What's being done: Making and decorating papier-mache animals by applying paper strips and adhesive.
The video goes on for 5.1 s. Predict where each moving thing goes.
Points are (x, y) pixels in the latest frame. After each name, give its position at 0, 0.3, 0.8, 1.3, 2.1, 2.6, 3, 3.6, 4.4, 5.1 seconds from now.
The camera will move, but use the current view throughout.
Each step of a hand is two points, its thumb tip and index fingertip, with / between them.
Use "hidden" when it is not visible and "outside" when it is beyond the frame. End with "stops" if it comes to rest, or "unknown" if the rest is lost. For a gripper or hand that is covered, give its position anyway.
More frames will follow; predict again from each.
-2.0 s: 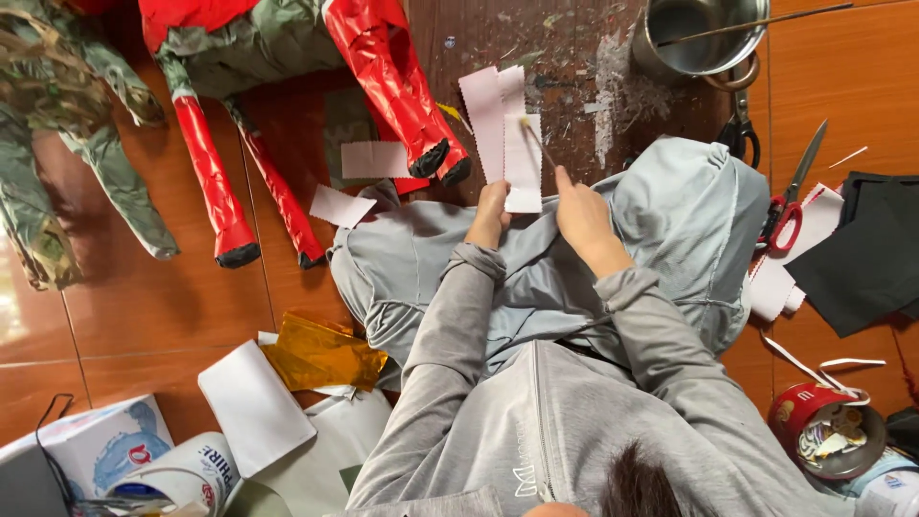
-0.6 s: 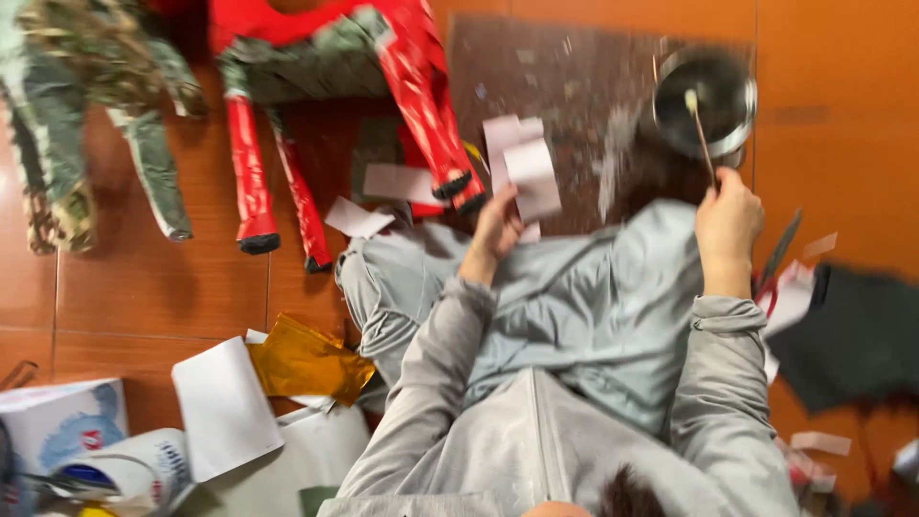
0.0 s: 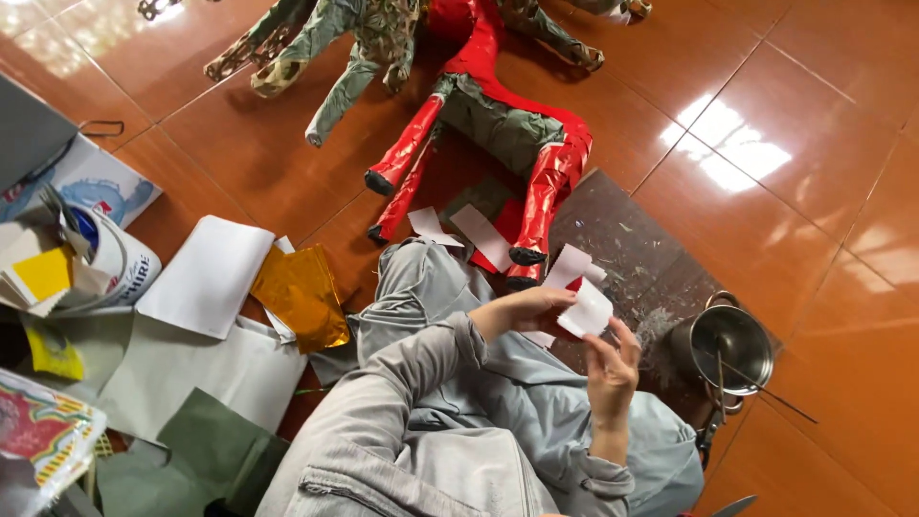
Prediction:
red papier-mache horse: (503, 108) (503, 108) (485, 113) (484, 91) (665, 142) (667, 178) (665, 188) (670, 187) (668, 194) (661, 213)
red paper strip with white back: (586, 309) (609, 333) (614, 332) (604, 340) (601, 352) (596, 363) (648, 250) (652, 242) (643, 252) (642, 260)
left hand: (577, 294)/(587, 302) (571, 235)/(561, 195) (521, 237)/(504, 186) (503, 116)/(509, 103) (590, 196)/(587, 155) (565, 322)/(563, 266) (565, 333)/(559, 269) (649, 224)/(666, 183) (630, 232)/(601, 166) (617, 253)/(597, 199)
right hand: (587, 346)/(586, 336) (645, 343)/(646, 337) (641, 342)/(641, 336) (634, 346)/(633, 342) (611, 377)/(614, 368) (624, 347)/(626, 340) (687, 213)/(699, 217) (690, 198)/(709, 206) (729, 230)/(770, 212) (617, 317)/(665, 304)

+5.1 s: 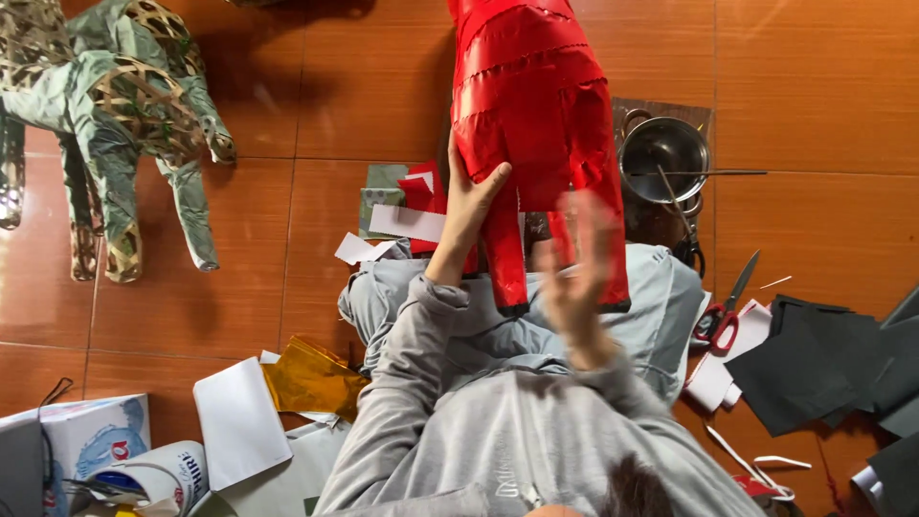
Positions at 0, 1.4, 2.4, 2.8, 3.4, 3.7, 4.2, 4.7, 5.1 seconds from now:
red papier-mache horse: (528, 89) (543, 83) (501, 52) (494, 53) (501, 50) (485, 57) (476, 52) (484, 56) (483, 56)
red paper strip with white back: (536, 155) (542, 118) (500, 83) (489, 83) (500, 86) (489, 95) stops
left hand: (507, 169)/(459, 127) (516, 172)/(474, 134) (479, 141)/(459, 115) (474, 144)/(455, 117) (471, 144)/(443, 111) (463, 150)/(429, 112) (481, 145)/(419, 90) (445, 130)/(406, 91) (412, 138)/(464, 128)
right hand: (538, 238)/(567, 199) (542, 154)/(545, 132) (529, 119)/(524, 108) (517, 125)/(512, 116) (519, 154)/(518, 147) (590, 115)/(589, 117) (508, 118)/(502, 57) (545, 97)/(551, 41) (593, 131)/(552, 133)

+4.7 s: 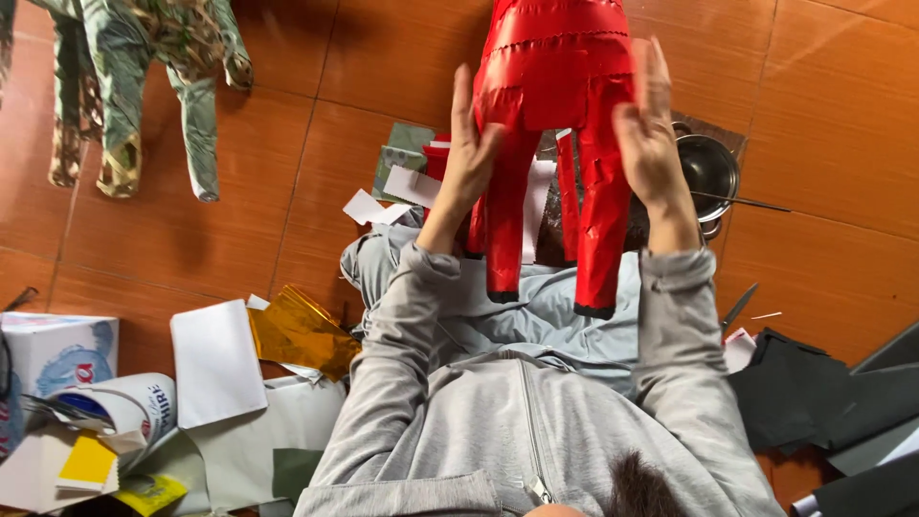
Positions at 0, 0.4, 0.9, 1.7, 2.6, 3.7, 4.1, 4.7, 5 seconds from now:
red papier-mache horse: (557, 57) (562, 55) (549, 57) (516, 87) (596, 98) (577, 80) (556, 125) (591, 131) (665, 150)
red paper strip with white back: (554, 95) (544, 91) (547, 94) (539, 113) (547, 122) hidden hidden hidden hidden
left hand: (497, 124)/(463, 73) (455, 123)/(507, 124) (468, 129)/(469, 105) (507, 153)/(452, 95) (472, 222)/(497, 214) (441, 186)/(419, 165) (452, 210)/(441, 196) (469, 204)/(463, 182) (498, 206)/(488, 187)
right hand: (609, 115)/(631, 59) (641, 158)/(595, 149) (619, 156)/(649, 109) (568, 161)/(636, 95) (506, 310)/(552, 253) (562, 221)/(592, 198) (571, 208)/(574, 203) (587, 200)/(591, 198) (621, 209)/(626, 211)

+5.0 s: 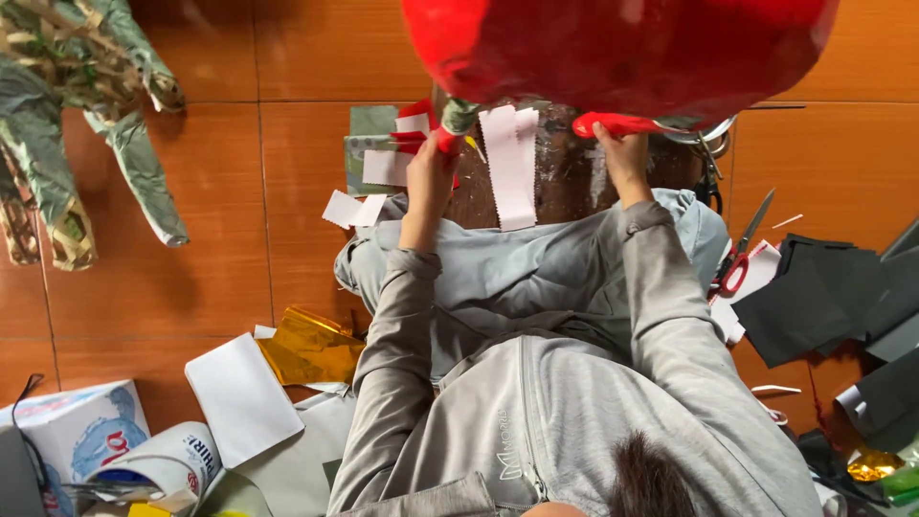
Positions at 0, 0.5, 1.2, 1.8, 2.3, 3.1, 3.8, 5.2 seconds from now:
red papier-mache horse: (610, 55) (611, 54) (619, 64) (582, 89) stops
glue brush stick: (711, 155) (711, 155) (711, 155) (695, 150) (667, 169) (742, 194) (489, 162) (511, 169)
red paper strip with white back: (507, 169) (507, 169) (507, 169) (507, 169) (507, 169) (507, 169) (485, 179) (487, 189)
left hand: (460, 154)/(443, 137) (476, 163)/(460, 141) (474, 165)/(459, 141) (469, 191)/(455, 183) (505, 225)/(480, 216) (486, 217)/(484, 218) (482, 219)/(483, 220) (495, 233)/(500, 221)
right hand: (594, 122)/(600, 122) (597, 132)/(599, 127) (599, 139)/(606, 136) (665, 161)/(669, 152) (679, 187)/(674, 173) (702, 256)/(700, 243) (524, 189)/(516, 177) (541, 197)/(536, 179)

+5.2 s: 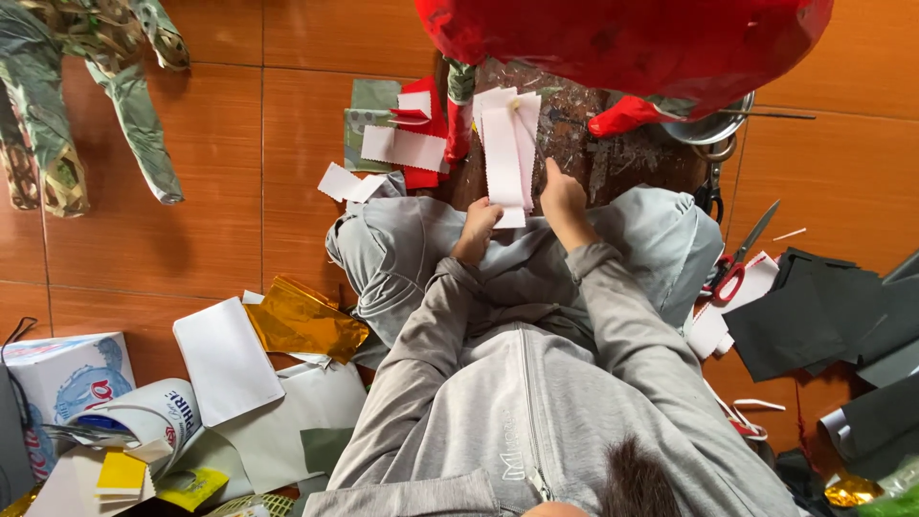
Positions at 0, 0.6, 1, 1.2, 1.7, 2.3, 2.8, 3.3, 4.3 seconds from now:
red papier-mache horse: (625, 46) (625, 46) (625, 46) (625, 46) (625, 46) outside outside outside outside
glue brush stick: (530, 138) (553, 215) (715, 137) (721, 126) stops
red paper strip with white back: (501, 161) (521, 143) (521, 159) (514, 163) (492, 58) (524, 61) (493, 62) (395, 42) (484, 66)
left hand: (503, 210)/(509, 199) (498, 144)/(517, 132) (493, 151)/(506, 151) (487, 156)/(504, 159) (414, 114)/(441, 92) (497, 82)/(469, 54) (481, 66)/(459, 62) (465, 87)/(448, 44) (463, 76)/(434, 42)
right hand: (555, 175)/(551, 156) (580, 259)/(576, 240) (709, 177)/(725, 155) (613, 193)/(599, 181) (535, 58)/(522, 49) (493, 39)/(483, 27) (496, 75)/(487, 63) (437, 73)/(436, 47) (482, 76)/(475, 67)

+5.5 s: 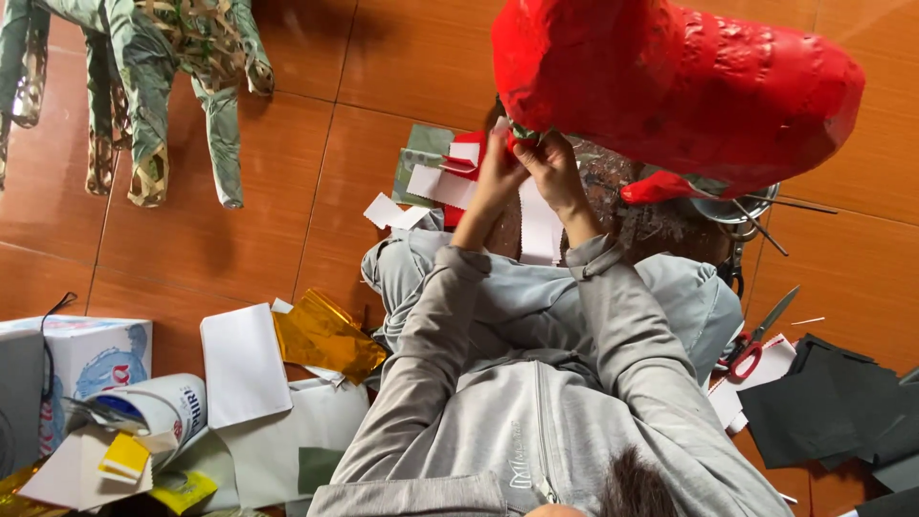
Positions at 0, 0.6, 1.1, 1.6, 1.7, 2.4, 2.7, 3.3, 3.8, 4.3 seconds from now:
left hand: (528, 156)/(511, 118) (506, 133)/(501, 128) (506, 138)/(503, 131) (505, 155)/(510, 137) (504, 158)/(512, 143) (524, 134)/(503, 102) (518, 130)/(504, 102) (523, 127)/(505, 106) (520, 134)/(507, 111) (519, 135)/(502, 107)
right hand: (514, 145)/(514, 138) (509, 143)/(513, 116) (510, 136)/(508, 117) (506, 134)/(507, 110) (509, 127)/(509, 110) (511, 138)/(514, 111) (520, 127)/(508, 114) (515, 137)/(516, 110) (528, 128)/(528, 129) (529, 123)/(524, 134)

